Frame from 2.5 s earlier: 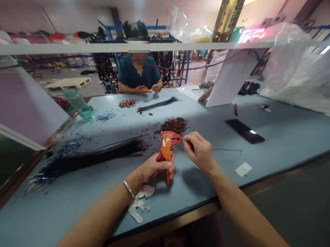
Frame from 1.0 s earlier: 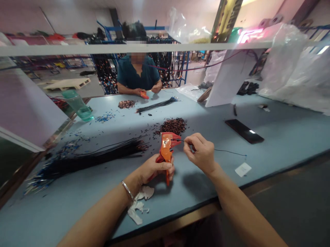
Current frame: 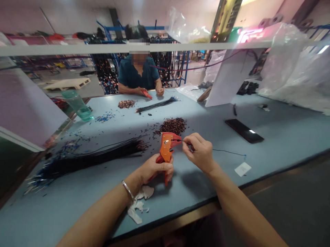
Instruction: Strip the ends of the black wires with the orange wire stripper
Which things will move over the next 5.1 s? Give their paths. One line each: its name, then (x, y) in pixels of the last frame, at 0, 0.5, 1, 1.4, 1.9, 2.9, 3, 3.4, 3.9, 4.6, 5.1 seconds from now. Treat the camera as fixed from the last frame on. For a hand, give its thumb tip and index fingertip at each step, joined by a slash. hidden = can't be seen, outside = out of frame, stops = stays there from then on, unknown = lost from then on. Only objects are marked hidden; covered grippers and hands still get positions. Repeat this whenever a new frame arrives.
orange wire stripper: (166, 152) (166, 152) (164, 152) (165, 151) (165, 151) (155, 144) stops
single black wire: (214, 150) (214, 149) (212, 151) (212, 151) (211, 150) (203, 149) (203, 148) (201, 149) (201, 149) (201, 150) (209, 149)
left hand: (174, 167)/(170, 166) (175, 166)/(170, 165) (175, 165)/(168, 164) (175, 163)/(168, 163) (175, 162)/(168, 164) (167, 154)/(163, 148) (167, 154)/(164, 148) stops
right hand: (186, 142)/(185, 145) (186, 141)/(184, 145) (185, 142)/(183, 144) (184, 141)/(182, 144) (184, 141)/(182, 144) (178, 151)/(178, 155) (178, 152)/(177, 156) (176, 153)/(176, 158) (175, 154)/(176, 158) (174, 155)/(176, 159) (181, 148)/(180, 151)

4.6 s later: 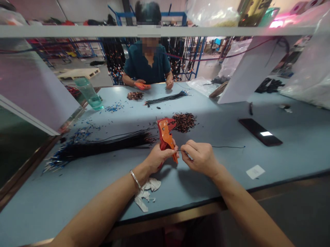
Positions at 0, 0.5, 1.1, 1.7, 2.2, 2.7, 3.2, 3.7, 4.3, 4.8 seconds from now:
orange wire stripper: (167, 138) (165, 137) (163, 137) (171, 143) (176, 146) (183, 156) (182, 154) stops
single black wire: (213, 147) (222, 147) (219, 150) (222, 149) (221, 156) (226, 160) (225, 159) stops
left hand: (178, 152)/(175, 146) (176, 150)/(173, 144) (171, 144)/(172, 142) (181, 158)/(180, 152) (176, 155)/(178, 147) (177, 155)/(180, 149) (176, 154)/(179, 147) (175, 154)/(179, 147) (175, 154)/(177, 151) (176, 153)/(175, 151)
right hand: (183, 150)/(184, 154) (191, 143)/(190, 146) (191, 142)/(189, 145) (191, 140)/(191, 143) (187, 140)/(188, 143) (190, 151)/(190, 148) (187, 151)/(187, 151) (184, 151)/(187, 154) stops

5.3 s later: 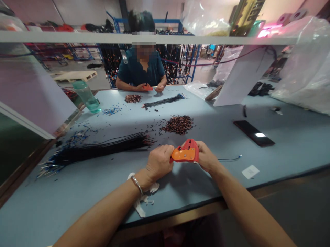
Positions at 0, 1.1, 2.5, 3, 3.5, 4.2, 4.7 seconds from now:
orange wire stripper: (178, 155) (153, 136) (152, 136) (168, 143) (179, 154) (175, 149) (169, 143)
single black wire: (220, 159) (218, 155) (224, 164) (229, 165) (233, 167) (233, 166) (229, 161)
left hand: (173, 155)/(173, 154) (165, 141)/(162, 141) (165, 141)/(161, 139) (174, 155)/(174, 153) (173, 154)/(174, 147) (171, 154)/(173, 146) (177, 157)/(179, 153)
right hand: (182, 155)/(187, 155) (182, 145)/(183, 148) (184, 147)/(183, 149) (190, 138)/(190, 141) (192, 141)/(191, 143) (192, 140)/(191, 142) (198, 136)/(195, 136)

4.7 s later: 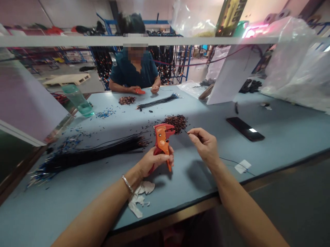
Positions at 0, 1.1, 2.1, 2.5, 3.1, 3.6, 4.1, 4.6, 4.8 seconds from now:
orange wire stripper: (162, 143) (167, 148) stops
single black wire: (221, 158) (217, 152) (218, 150) stops
left hand: (171, 157)/(173, 153) (172, 165)/(176, 160) (172, 165)/(175, 161) (172, 164)/(173, 162) (174, 164)/(170, 164) (174, 163)/(170, 164) (173, 164)/(172, 164) (174, 165)/(171, 165) (175, 165)/(169, 165)
right hand: (190, 135)/(188, 135) (187, 138)/(182, 138) (188, 139)/(184, 141) (189, 139)/(186, 141) stops

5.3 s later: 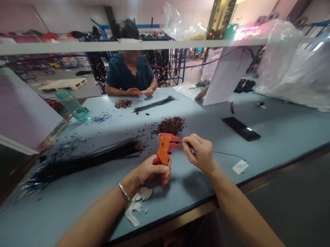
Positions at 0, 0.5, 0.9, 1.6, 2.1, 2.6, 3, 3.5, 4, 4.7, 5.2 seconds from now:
orange wire stripper: (163, 153) (163, 153) (163, 153) (164, 153) (163, 152) (156, 147) (156, 146) (154, 146) (170, 157) stops
single black wire: (216, 152) (216, 152) (215, 152) (215, 151) (211, 150) (214, 149) (213, 150) (212, 156) (212, 159) stops
left hand: (170, 170)/(168, 169) (170, 171)/(169, 169) (171, 171)/(168, 170) (172, 170)/(166, 169) (173, 166)/(166, 167) (167, 157)/(162, 159) (166, 156)/(166, 153) (166, 156)/(162, 153) (167, 162)/(169, 152) stops
right hand: (185, 143)/(183, 146) (185, 143)/(183, 146) (184, 143)/(183, 146) (185, 144)/(181, 145) (184, 143)/(180, 144) (188, 138)/(185, 139) (185, 138)/(183, 139) (180, 141)/(180, 143) (176, 148)/(174, 148) (176, 153)/(178, 154) (175, 156)/(177, 158)

